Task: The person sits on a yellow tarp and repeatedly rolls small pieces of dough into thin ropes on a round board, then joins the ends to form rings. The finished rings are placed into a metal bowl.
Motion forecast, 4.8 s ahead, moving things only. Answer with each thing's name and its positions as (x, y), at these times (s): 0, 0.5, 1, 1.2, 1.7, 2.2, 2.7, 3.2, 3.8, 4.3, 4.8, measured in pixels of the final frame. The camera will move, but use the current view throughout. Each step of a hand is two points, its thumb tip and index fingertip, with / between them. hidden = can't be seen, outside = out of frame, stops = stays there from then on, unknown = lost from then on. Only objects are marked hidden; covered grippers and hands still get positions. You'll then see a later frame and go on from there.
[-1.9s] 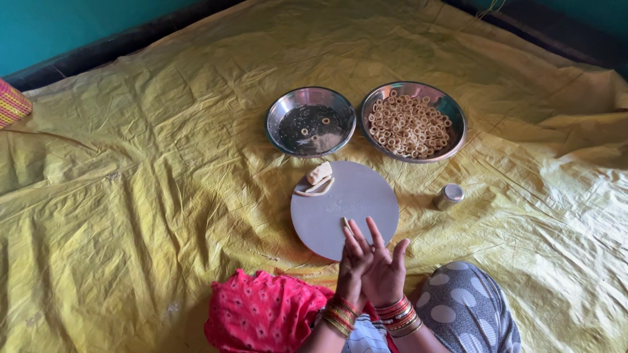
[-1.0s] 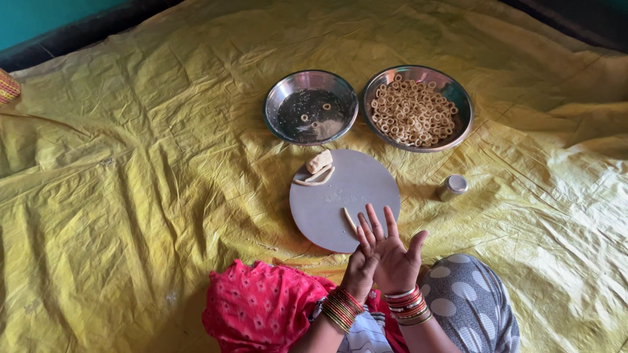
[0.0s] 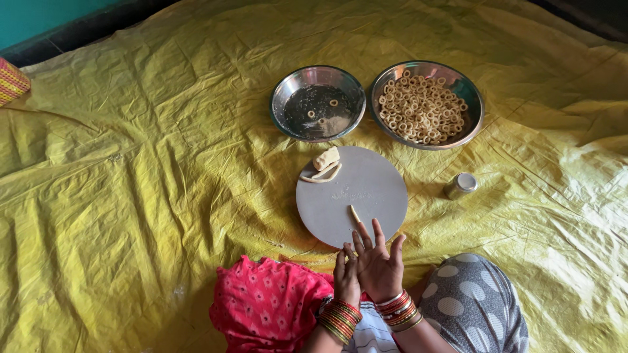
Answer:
left hand: (348, 257)/(351, 249) (332, 246)/(347, 253) (370, 257)/(366, 243) (384, 263)/(388, 244) (381, 253)/(383, 243) (377, 258)/(346, 228) (410, 248)/(380, 205) (344, 235)/(343, 245) (337, 245)/(351, 243) (320, 225)/(307, 207) (292, 200)/(289, 192)
right hand: (404, 238)/(373, 219) (388, 245)/(357, 226) (416, 232)/(379, 210) (428, 231)/(387, 204) (424, 239)/(384, 209) (428, 232)/(382, 204) (383, 243)/(356, 233) (384, 242)/(331, 248) (343, 252)/(337, 235) (364, 217)/(383, 204) (303, 227)/(331, 201)

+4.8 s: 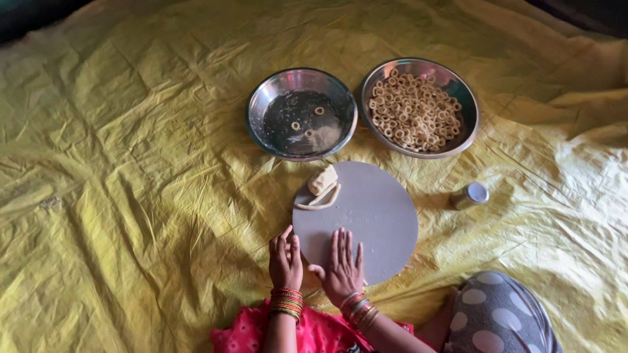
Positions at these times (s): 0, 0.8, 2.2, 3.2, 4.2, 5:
short dough rope: (376, 254) (364, 248) (368, 244) (360, 230) (363, 241) (370, 248)
left hand: (297, 236)/(291, 226) (294, 231)/(301, 225) (297, 232)/(310, 232) (291, 231)/(304, 226) (289, 231)/(309, 229) (289, 230)/(311, 229)
right hand: (311, 265)/(340, 232) (339, 279)/(369, 254) (341, 274)/(375, 248) (354, 197)/(382, 169) (335, 261)/(362, 232) (333, 217)/(363, 194)

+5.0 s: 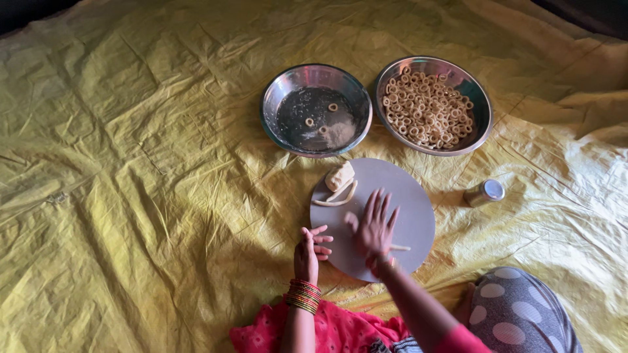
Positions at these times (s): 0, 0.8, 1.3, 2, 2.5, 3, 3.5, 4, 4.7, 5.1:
short dough rope: (391, 246) (382, 235) (380, 242) (386, 235) (411, 298) (419, 295) (427, 296) (400, 299) (403, 299) (407, 299)
left hand: (304, 229)/(325, 227) (303, 228)/(323, 227) (303, 229)/(322, 229) (364, 274)/(356, 254) (408, 306)/(408, 300) (402, 298)/(408, 290) (413, 311)/(412, 301) (393, 289)/(394, 281) (401, 300)/(392, 273) (405, 301)/(406, 279)
right hand: (347, 215)/(377, 191) (379, 201)/(410, 179) (378, 220)/(406, 194) (398, 238)/(397, 233) (435, 288)/(421, 278) (421, 297)/(410, 284) (437, 286)/(426, 280) (401, 304)/(390, 299) (400, 305)/(390, 294) (405, 299)/(393, 294)

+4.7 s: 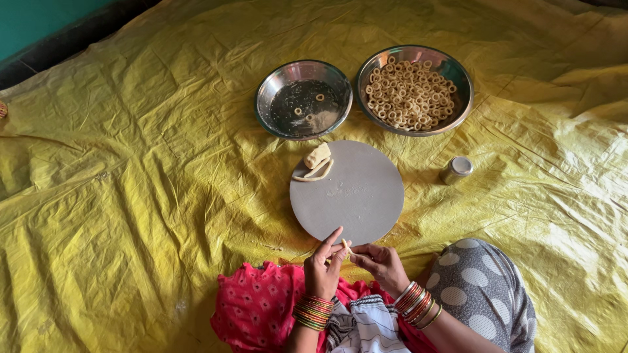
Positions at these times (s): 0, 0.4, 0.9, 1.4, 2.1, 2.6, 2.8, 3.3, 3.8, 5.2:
short dough rope: (347, 248) (351, 248) (351, 250) (365, 242) (364, 240) (366, 217) (366, 217) (366, 217) (366, 217) (337, 252)
small dough ring: hidden hidden hidden (329, 246) (343, 252) (342, 253) (338, 259) (338, 268) hidden hidden
left hand: (345, 248)/(339, 227) (349, 250)/(348, 230) (346, 252)/(347, 226) (334, 248)/(316, 229) (341, 254)/(333, 235) (333, 252)/(336, 237) (330, 257)/(333, 243) (331, 261)/(336, 253) (331, 251)/(336, 244) (336, 255)/(338, 248)
right hand: (355, 259)/(350, 251) (361, 255)/(354, 252) (360, 255)/(355, 254) (371, 240)/(364, 240) (366, 237)/(361, 232) (353, 243)/(340, 239) (347, 258)/(337, 258) (345, 269)/(341, 262) (409, 147)/(402, 139) (352, 246)/(348, 239)

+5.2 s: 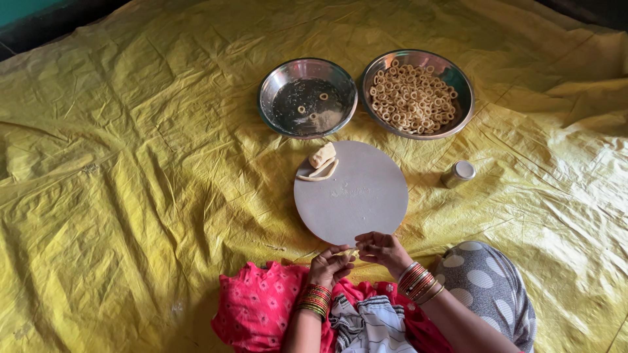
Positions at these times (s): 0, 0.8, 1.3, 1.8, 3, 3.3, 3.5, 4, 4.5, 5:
short dough rope: (348, 252) (354, 254) (358, 253) (358, 251) (371, 216) stops
curved dough rope: (320, 177) (320, 177) (320, 177) (320, 177) (320, 177) (320, 177) (320, 177) (320, 177) (320, 174) (325, 192)
left hand: (345, 256)/(347, 249) (347, 256)/(342, 246) (348, 260)/(348, 246) (347, 259)/(345, 243) (340, 250)/(341, 243) (338, 249)/(339, 240) (337, 246)/(338, 241) (337, 246)/(338, 241) (341, 240)/(342, 234) (329, 235)/(335, 230)
right hand: (363, 247)/(358, 240) (355, 260)/(352, 248) (357, 257)/(355, 248) (363, 253)/(360, 248) (359, 236)/(356, 229) (349, 248)/(341, 249) (351, 252)/(344, 249) (409, 152)/(407, 145) (339, 171)/(335, 162) (337, 201)/(332, 196)

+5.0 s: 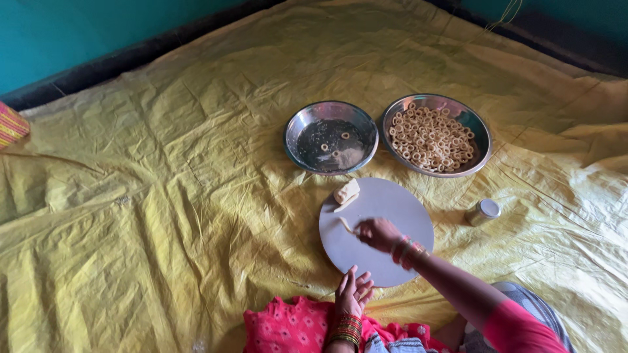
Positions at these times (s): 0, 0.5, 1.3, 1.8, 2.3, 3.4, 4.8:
short dough rope: (397, 253) (397, 253) (392, 256) (401, 254) (386, 252) (403, 216) (406, 220)
curved dough rope: (348, 227) (361, 272) (354, 216) (350, 212) stops
left hand: (352, 272)/(356, 267) (364, 280)/(359, 270) (348, 223)/(341, 213) (339, 254)/(335, 238) (354, 227)/(346, 209) (328, 208)/(325, 201) (329, 206)/(326, 201)
right hand: (360, 237)/(355, 232) (399, 276)/(393, 274) (392, 262)/(392, 253) (397, 257)/(393, 247) (391, 259)/(389, 243) (399, 206)/(434, 182) (412, 211)/(444, 197)

